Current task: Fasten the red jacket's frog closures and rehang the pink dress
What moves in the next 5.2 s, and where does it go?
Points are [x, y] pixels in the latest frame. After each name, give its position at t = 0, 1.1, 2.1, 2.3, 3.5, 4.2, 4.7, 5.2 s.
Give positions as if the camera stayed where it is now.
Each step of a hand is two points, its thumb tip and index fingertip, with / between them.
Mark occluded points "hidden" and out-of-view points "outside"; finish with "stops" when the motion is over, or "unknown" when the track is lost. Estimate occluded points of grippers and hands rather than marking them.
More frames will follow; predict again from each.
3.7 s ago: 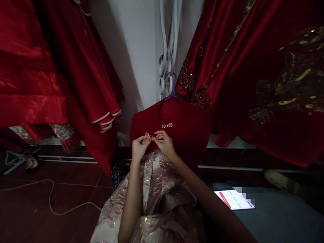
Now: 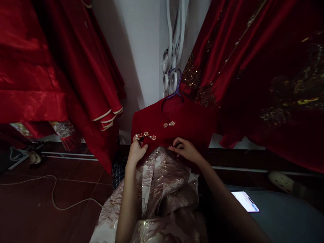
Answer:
left hand: [148, 145]/[142, 137] [156, 147]/[149, 140] [159, 151]/[157, 151] [158, 151]/[158, 151] [161, 151]/[157, 150] [160, 150]/[159, 149] [170, 157]/[166, 155] [153, 138]/[154, 135]
right hand: [170, 148]/[174, 147] [161, 149]/[160, 145] [162, 148]/[160, 145] [162, 148]/[160, 145] [171, 144]/[167, 142] [164, 150]/[163, 148] [164, 157]/[167, 150] [171, 156]/[173, 154]

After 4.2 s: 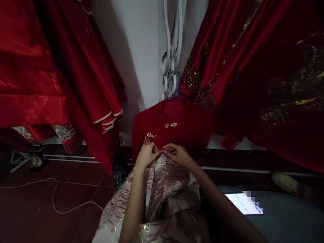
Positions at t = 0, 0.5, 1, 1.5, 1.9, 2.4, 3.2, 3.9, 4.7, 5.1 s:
red jacket with frog closures: [174, 128] [174, 128] [174, 128] [174, 129] [174, 129] [174, 130] [176, 131] [178, 132] [178, 114] [177, 120]
pink brocade dress: [161, 194] [161, 194] [161, 194] [161, 194] [161, 194] [161, 194] [161, 194] [161, 194] [161, 194] [164, 186]
left hand: [161, 152]/[159, 151] [171, 159]/[167, 157] [153, 140]/[154, 137] [154, 141]/[154, 140] [154, 140]/[154, 140] [159, 138]/[161, 137] [175, 128]/[175, 127] [174, 128]/[174, 129] [145, 125]/[146, 111] [134, 115]/[136, 118]
right hand: [165, 152]/[163, 149] [165, 159]/[167, 152] [172, 158]/[173, 156] [169, 161]/[173, 157] [169, 161]/[173, 158] [173, 167]/[180, 163] [183, 168]/[189, 164] [180, 167]/[180, 158] [199, 109]/[204, 114] [210, 113]/[209, 121]

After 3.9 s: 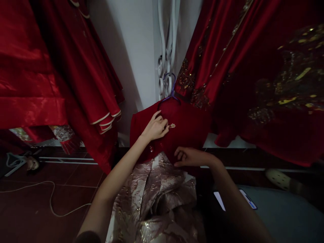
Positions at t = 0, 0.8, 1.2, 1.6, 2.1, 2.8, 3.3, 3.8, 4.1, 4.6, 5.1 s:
red jacket with frog closures: [173, 131] [173, 114] [171, 119] [157, 131] [140, 145] stops
pink brocade dress: [158, 195] [158, 195] [159, 181] [159, 178] [159, 183] [158, 182] [159, 186] [160, 185] [161, 185] [161, 182] [160, 180]
left hand: [170, 127]/[170, 128] [142, 125]/[143, 112] [132, 116]/[134, 119] unknown
right hand: [176, 165]/[176, 157] [193, 109]/[199, 113] [204, 112]/[203, 120] [206, 113]/[203, 114] [206, 114]/[203, 112] [205, 129]/[202, 128] [225, 125]/[223, 124] [213, 114]/[210, 113] [201, 110]/[198, 109] stops

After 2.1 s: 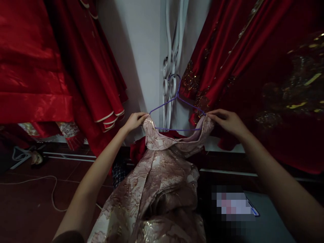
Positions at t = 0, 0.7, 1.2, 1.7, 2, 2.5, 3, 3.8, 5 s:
red jacket with frog closures: [139, 148] [139, 148] [139, 148] [139, 148] [139, 148] [139, 148] [139, 148] [142, 146] [147, 130]
pink brocade dress: [161, 182] [160, 182] [160, 186] [161, 185] [164, 185] [162, 182] [162, 180] [164, 173] [164, 181]
left hand: [149, 116]/[150, 117] [168, 134]/[170, 135] [177, 145]/[178, 143] [181, 143]/[182, 143] [166, 127]/[170, 128] [131, 125]/[133, 125] [138, 116]/[139, 117] [143, 144]/[140, 144] [162, 105]/[157, 107]
right hand: [209, 116]/[207, 114] [208, 132]/[205, 131] [229, 129]/[227, 127] [217, 117]/[214, 116] [205, 113]/[201, 111] [206, 112]/[203, 112] [204, 112]/[202, 112] [204, 111]/[203, 114] [205, 114]/[209, 117]

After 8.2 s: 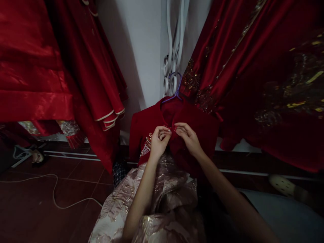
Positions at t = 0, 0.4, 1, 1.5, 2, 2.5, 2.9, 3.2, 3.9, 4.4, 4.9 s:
left hand: [171, 133]/[167, 130] [171, 134]/[168, 128] [172, 132]/[170, 128] [171, 132]/[173, 128] [172, 130]/[174, 127] [171, 144]/[172, 133] [148, 138]/[148, 136] [151, 143]/[152, 139] [152, 140]/[152, 136] [152, 140]/[152, 138] [155, 156]/[154, 149]
right hand: [177, 131]/[175, 126] [175, 131]/[173, 126] [176, 129]/[173, 123] [174, 131]/[176, 125] [172, 128]/[175, 122] [195, 143]/[197, 138] [185, 152]/[186, 144] [168, 152]/[171, 142] [155, 138]/[154, 136] [155, 137]/[154, 135] [173, 149]/[171, 149]

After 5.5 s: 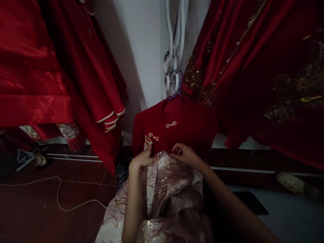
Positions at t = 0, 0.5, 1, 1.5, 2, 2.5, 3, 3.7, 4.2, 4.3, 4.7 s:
left hand: [158, 159]/[153, 146] [155, 146]/[148, 143] [150, 147]/[147, 146] [157, 150]/[158, 149] [160, 155]/[161, 151] [163, 155]/[161, 152] [161, 154]/[163, 151] [162, 155]/[161, 151] [163, 155]/[161, 152] [164, 154]/[162, 152] [165, 153]/[161, 151]
right hand: [172, 155]/[173, 152] [171, 155]/[172, 151] [174, 150]/[175, 148] [171, 147]/[174, 147] [166, 161]/[167, 157] [164, 151]/[166, 150] [164, 151]/[165, 148] [165, 152]/[164, 149] [173, 145]/[172, 144] [172, 146]/[172, 145] [168, 152]/[167, 148]

